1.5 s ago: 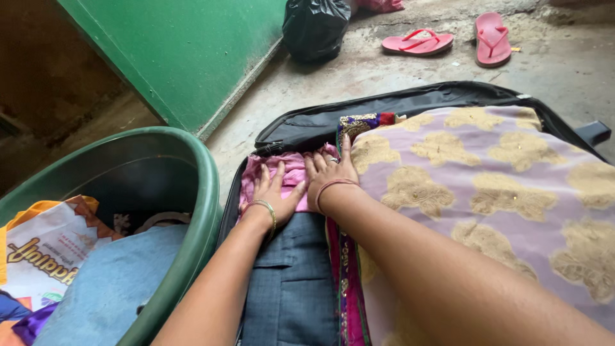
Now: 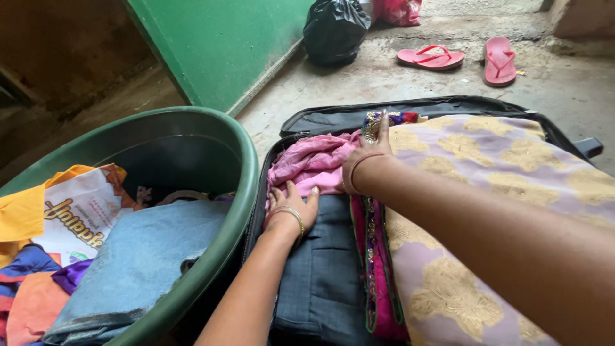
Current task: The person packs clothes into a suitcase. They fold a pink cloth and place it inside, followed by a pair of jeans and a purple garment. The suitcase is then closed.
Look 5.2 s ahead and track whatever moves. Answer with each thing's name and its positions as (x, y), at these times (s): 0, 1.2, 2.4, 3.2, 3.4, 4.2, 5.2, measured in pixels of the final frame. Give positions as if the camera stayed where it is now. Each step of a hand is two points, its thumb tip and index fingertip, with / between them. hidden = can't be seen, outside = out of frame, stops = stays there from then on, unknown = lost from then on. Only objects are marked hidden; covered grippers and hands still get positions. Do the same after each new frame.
left hand: (315, 189)/(284, 180) (330, 208)/(297, 187) (328, 208)/(303, 187) (309, 204)/(299, 187) (308, 187)/(299, 168) (337, 145)/(314, 125) (339, 175)/(319, 153)
right hand: (342, 188)/(353, 164) (356, 209)/(354, 203) (351, 209)/(360, 203) (351, 181)/(352, 154) (349, 182)/(358, 152) (354, 169)/(358, 129) (357, 172)/(362, 137)

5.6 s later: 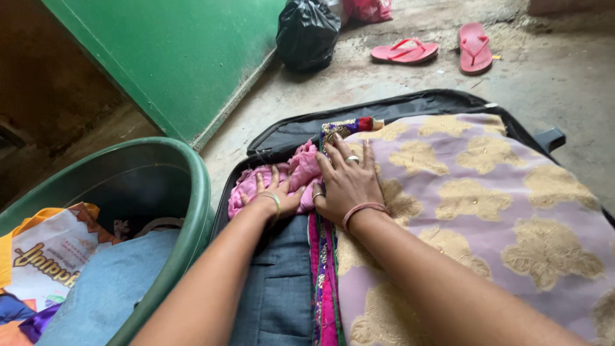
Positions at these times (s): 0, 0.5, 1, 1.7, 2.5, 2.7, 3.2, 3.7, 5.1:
lavender cloth with gold flowers: (466, 221) (466, 221) (466, 221) (466, 221) (466, 221) (466, 221) (466, 221) (466, 221) (443, 222)
left hand: (306, 189)/(292, 174) (321, 184)/(316, 160) (283, 161)/(280, 154) (301, 205)/(283, 184) (291, 245)/(268, 212) (276, 232)/(251, 205) (495, 248)/(462, 187) (485, 162)/(514, 124) (527, 159)/(504, 132)
right hand: (316, 186)/(320, 150) (318, 187)/(317, 152) (316, 187)/(315, 162) (315, 189)/(318, 177) (366, 179)/(366, 138) (443, 203)/(451, 159) (475, 205)/(487, 166) (480, 202)/(538, 163) (477, 212)/(531, 169)

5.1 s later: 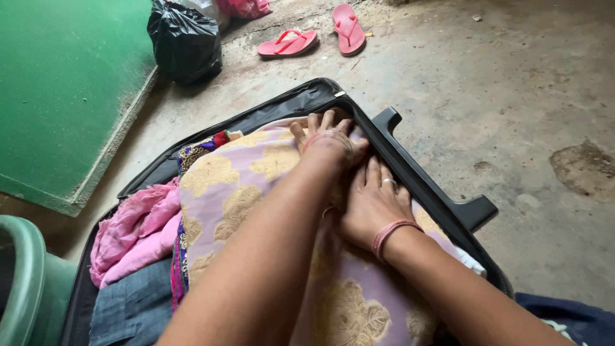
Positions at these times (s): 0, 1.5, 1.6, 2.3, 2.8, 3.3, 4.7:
lavender cloth with gold flowers: (307, 226) (290, 237) (292, 233) (280, 204) (293, 206) (284, 211) (285, 213)
black suitcase: (279, 235) (255, 285) (256, 280) (245, 273) (235, 286) stops
left hand: (367, 143)/(349, 120) outside/(312, 329) outside/(311, 318) (341, 340)/(306, 258) (323, 289)/(277, 206) (320, 323)/(277, 221) outside
right hand: (326, 211)/(366, 154) (322, 190)/(355, 150) (324, 186)/(354, 148) (340, 198)/(359, 147) (328, 260)/(326, 175) (362, 283)/(333, 180) (364, 265)/(401, 250)

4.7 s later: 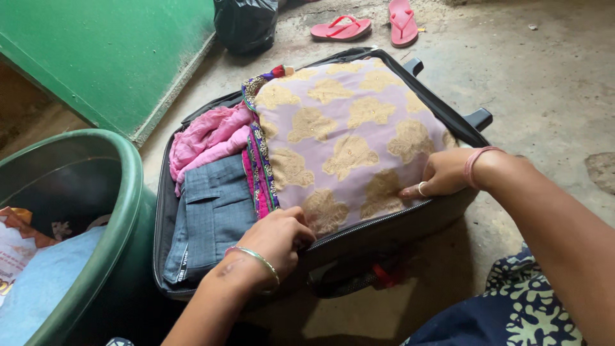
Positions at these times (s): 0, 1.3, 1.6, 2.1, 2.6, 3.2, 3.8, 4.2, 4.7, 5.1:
lavender cloth with gold flowers: (351, 139) (351, 136) (352, 136) (353, 136) (354, 138) (359, 136) (359, 138) (367, 136) (369, 141) (363, 135)
left hand: (292, 248)/(313, 243) (341, 247)/(337, 231) (346, 248)/(341, 232) (333, 225)/(314, 240) (275, 219)/(274, 210) (276, 213)/(251, 201) (288, 216)/(277, 198) (280, 216)/(277, 197) (284, 218)/(272, 173) (250, 193)/(249, 164)
right hand: (407, 198)/(439, 195) (411, 190)/(434, 174) (411, 190)/(435, 178) (430, 190)/(441, 181) (345, 179)/(344, 164) (280, 236)/(315, 193) (295, 219)/(301, 208) (300, 226)/(305, 208) (306, 227)/(300, 216) (297, 226)/(299, 216)

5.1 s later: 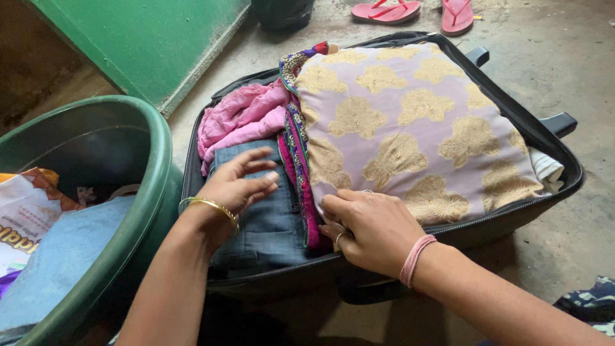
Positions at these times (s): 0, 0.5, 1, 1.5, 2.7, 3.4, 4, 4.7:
folded light blue jeans: (62, 259) (62, 259) (62, 259) (62, 259) (62, 259) (78, 266) (77, 263) (79, 245)
lavender cloth with gold flowers: (408, 133) (411, 141) (412, 139) (416, 136) (400, 141) stops
left hand: (279, 187)/(279, 154) (309, 203)/(308, 145) (306, 223)/(301, 204) (323, 239)/(304, 216) (239, 205)/(222, 180) (108, 269)/(60, 255) (93, 254)/(47, 258) (88, 241)/(105, 226)
right hand: (330, 230)/(334, 220) (329, 235)/(338, 226) (333, 242)/(342, 222) (343, 241)/(343, 227) (321, 203)/(318, 210) (83, 252)/(98, 211) (95, 264)/(108, 205) (111, 261)/(99, 227)

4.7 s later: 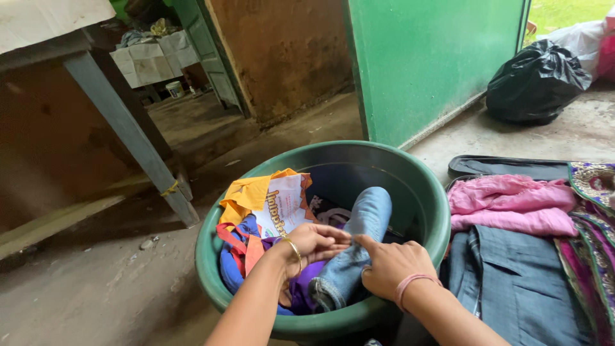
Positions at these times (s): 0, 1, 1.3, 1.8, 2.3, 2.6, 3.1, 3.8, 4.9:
folded light blue jeans: (354, 245) (334, 242) (330, 238) (321, 178) (601, 128) outside outside outside (604, 241)
left hand: (333, 239)/(343, 232) (337, 255)/(321, 248) (320, 235)/(316, 237) (296, 167)/(291, 167) (554, 86)/(544, 98) outside (580, 253)/(553, 245) (536, 261)/(491, 233) (553, 236)/(528, 224)
right hand: (368, 269)/(359, 236) (359, 264)/(373, 212) (352, 260)/(371, 207) (384, 218)/(403, 186) outside outside outside outside outside

